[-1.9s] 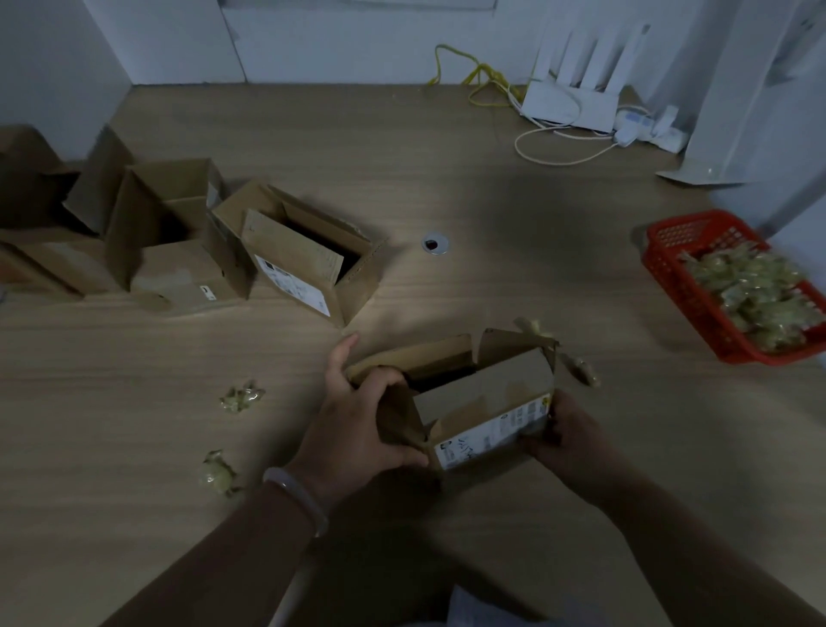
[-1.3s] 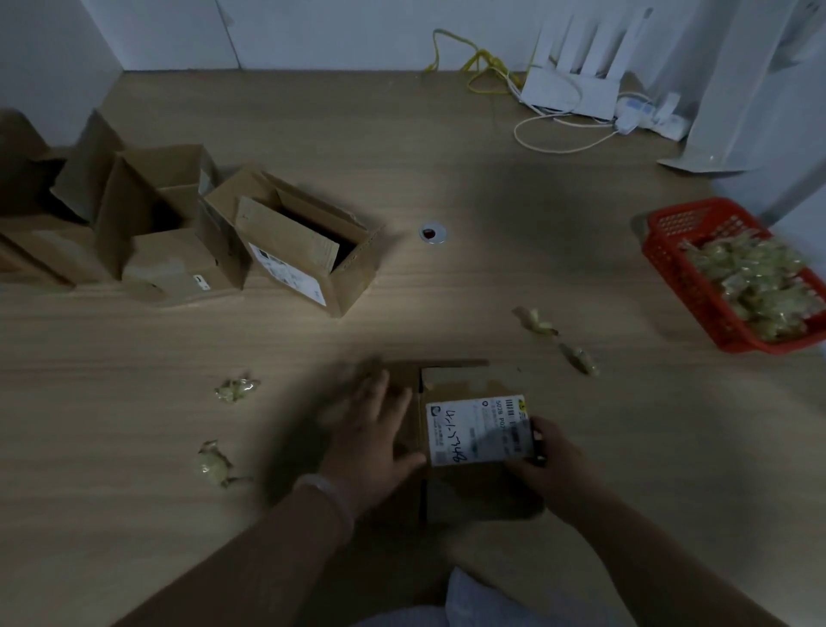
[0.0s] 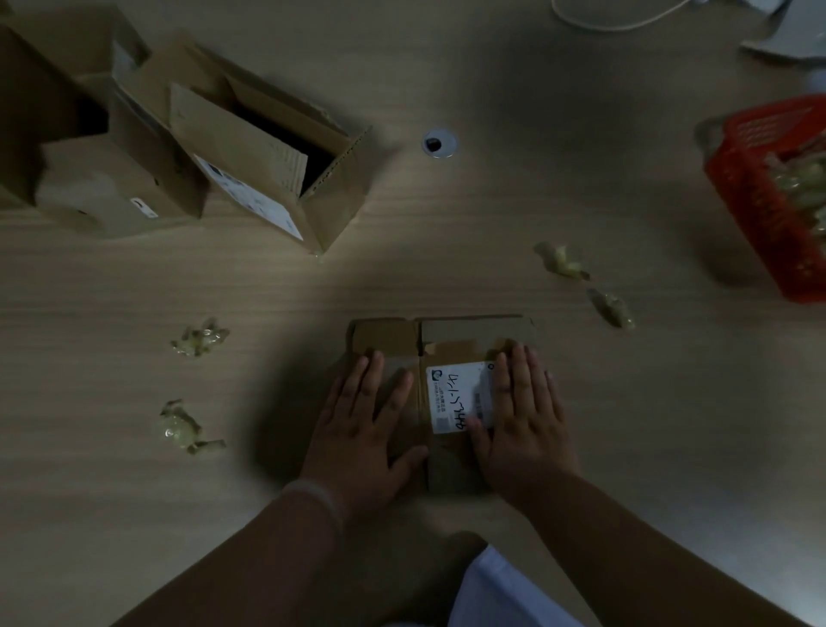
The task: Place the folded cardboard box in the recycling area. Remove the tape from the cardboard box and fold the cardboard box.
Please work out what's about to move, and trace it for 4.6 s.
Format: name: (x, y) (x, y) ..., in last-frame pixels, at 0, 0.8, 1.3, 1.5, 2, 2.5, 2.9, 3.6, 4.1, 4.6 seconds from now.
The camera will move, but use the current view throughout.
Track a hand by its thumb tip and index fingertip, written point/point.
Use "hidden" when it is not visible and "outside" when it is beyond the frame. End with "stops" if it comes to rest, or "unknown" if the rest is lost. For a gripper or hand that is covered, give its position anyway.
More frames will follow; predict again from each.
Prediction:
cardboard box with handwritten label: (441, 403) (528, 468) outside hidden hidden outside outside outside hidden hidden
left hand: (420, 444)/(404, 371) (458, 467)/(415, 406) outside outside outside outside outside outside outside unknown
right hand: (472, 412)/(506, 356) (583, 481)/(598, 461) outside unknown

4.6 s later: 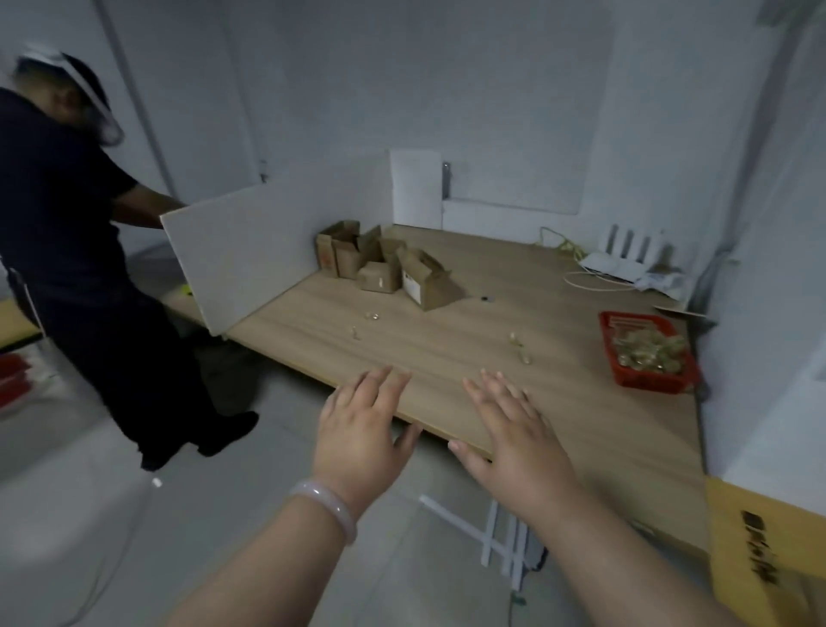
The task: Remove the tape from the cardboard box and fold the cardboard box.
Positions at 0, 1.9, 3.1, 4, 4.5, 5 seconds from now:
cardboard box marked 10: (423, 278) (423, 281) (441, 322) (440, 339) stops
strip of clear packing tape: hidden hidden hidden (435, 318) (437, 329) (404, 330)
left hand: (421, 429)/(404, 379) (412, 274)/(409, 269) (417, 302)/(405, 296) (412, 315)/(412, 305) (416, 325)/(414, 313) (402, 331)/(401, 331)
right hand: (452, 438)/(465, 374) (441, 261)/(438, 272) (447, 313)/(453, 306) (459, 323)/(455, 326) (457, 336)/(473, 318) (421, 336)/(431, 325)

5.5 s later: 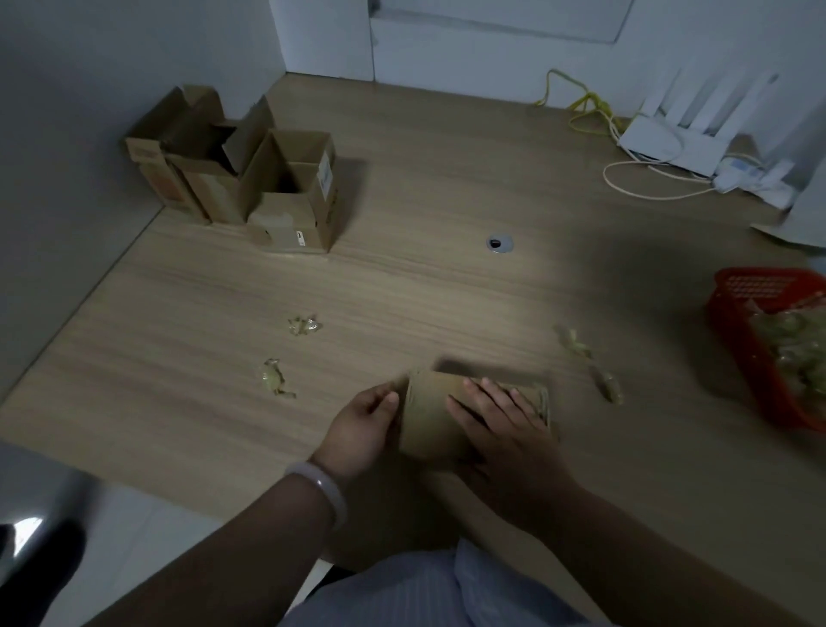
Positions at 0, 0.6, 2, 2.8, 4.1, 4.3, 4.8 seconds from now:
strip of clear packing tape: (403, 407) (404, 403) (403, 408) hidden (536, 428) (536, 422) (544, 453)
left hand: (395, 393)/(409, 387) (397, 391)/(403, 392) (396, 418)/(397, 421) (457, 419)/(447, 360) (488, 445)/(489, 385) stops
right hand: (454, 462)/(452, 404) (451, 466)/(451, 409) (447, 471)/(448, 412) (490, 445)/(462, 387) (542, 421)/(545, 422) (535, 414)/(553, 411) (536, 474)/(540, 479)

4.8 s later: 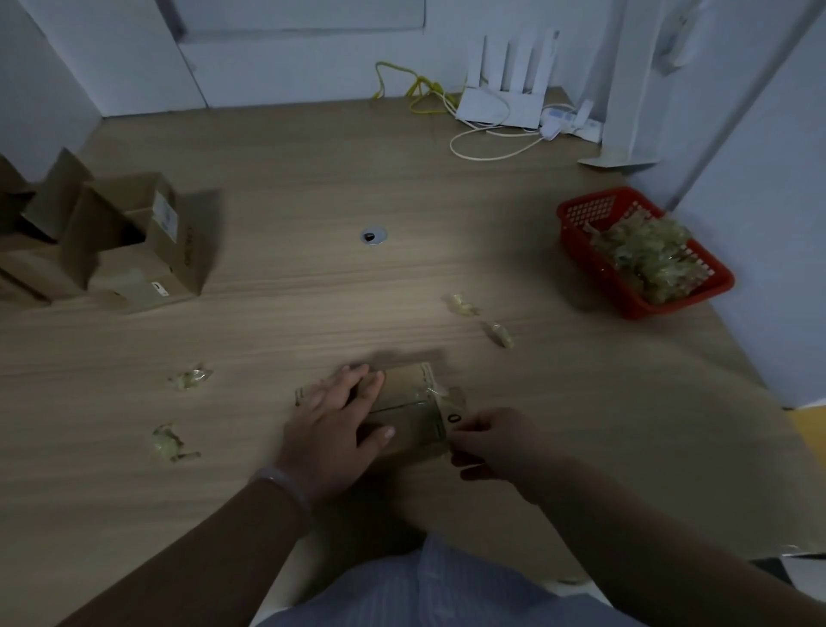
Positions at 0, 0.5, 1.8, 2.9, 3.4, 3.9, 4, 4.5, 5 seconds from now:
strip of clear packing tape: (445, 414) (445, 406) (408, 399) (435, 403) (430, 403) (358, 389) (374, 389) (377, 419) (318, 421)
left hand: (388, 427)/(379, 370) (390, 429)/(381, 372) (389, 430)/(396, 393) (431, 409)/(423, 392) (424, 401)/(417, 398) (347, 385)/(347, 391) (354, 397)/(356, 398) (378, 415)/(367, 397) (313, 434)/(313, 427)
right hand: (444, 436)/(448, 439) (442, 422)/(451, 436) (410, 394)/(412, 401) (445, 421)/(445, 395) (434, 422)/(443, 414) (440, 424)/(429, 374) (441, 424)/(413, 378) (395, 443)/(386, 387) (391, 441)/(388, 382)

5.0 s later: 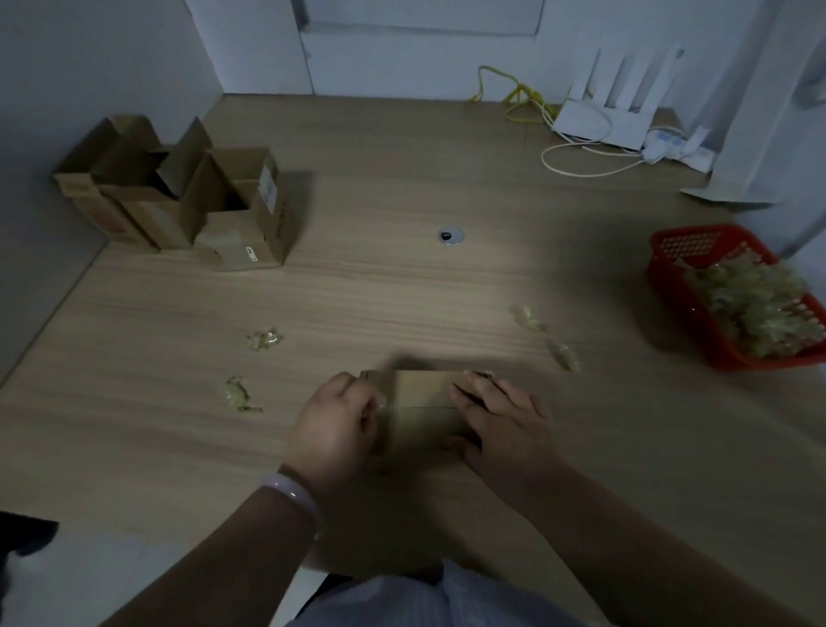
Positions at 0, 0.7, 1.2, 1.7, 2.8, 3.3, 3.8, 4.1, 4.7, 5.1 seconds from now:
cardboard box marked 10: (432, 414) (423, 414) (420, 413) (420, 408) (415, 412) stops
strip of clear packing tape: (379, 403) (366, 388) (365, 391) (364, 395) (345, 417) (345, 448) (347, 449) (345, 452) (304, 448) (250, 393)
left hand: (373, 414)/(374, 408) (363, 397)/(359, 401) (367, 412)/(375, 392) (353, 398)/(351, 402) (346, 415)/(339, 415) (334, 451)/(339, 434) (332, 443)/(335, 442) (327, 444)/(327, 446) (285, 455)/(289, 455) (243, 404)/(243, 404)
right hand: (444, 439)/(450, 380) (414, 447)/(411, 386) (411, 448)/(409, 390) (415, 449)/(415, 398) (413, 450)/(416, 402) (416, 447)/(418, 402) (416, 448)/(420, 402) (419, 449)/(420, 403) (418, 450)/(419, 406) (442, 447)/(430, 398)

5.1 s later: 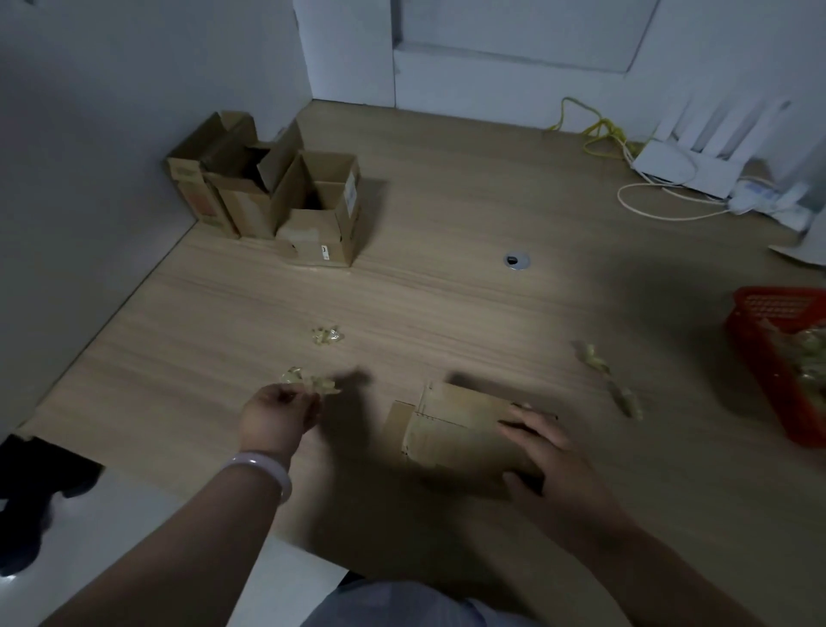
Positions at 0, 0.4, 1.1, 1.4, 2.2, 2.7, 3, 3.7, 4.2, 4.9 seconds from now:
cardboard box marked 10: (475, 434) (478, 436) (487, 432) (489, 432) (520, 398) (499, 468) (494, 468) (491, 467) (489, 468) (516, 489)
strip of clear packing tape: (314, 385) (389, 384) stops
left hand: (309, 395)/(310, 396) (324, 383)/(323, 365) (413, 419)/(424, 453) (436, 459)/(439, 368) (436, 444)/(476, 382) (464, 508)/(470, 450) (480, 501)/(464, 440) (479, 479)/(466, 420) (463, 483)/(453, 423) (449, 500)/(429, 468)
right hand: (502, 474)/(494, 422) (526, 482)/(544, 430) (582, 445)/(554, 487) (521, 467)/(540, 401) (619, 432)/(614, 401) (561, 517)/(588, 493) (542, 507)/(546, 450) (511, 490)/(548, 446) (529, 494)/(559, 447) (587, 561)/(605, 547)

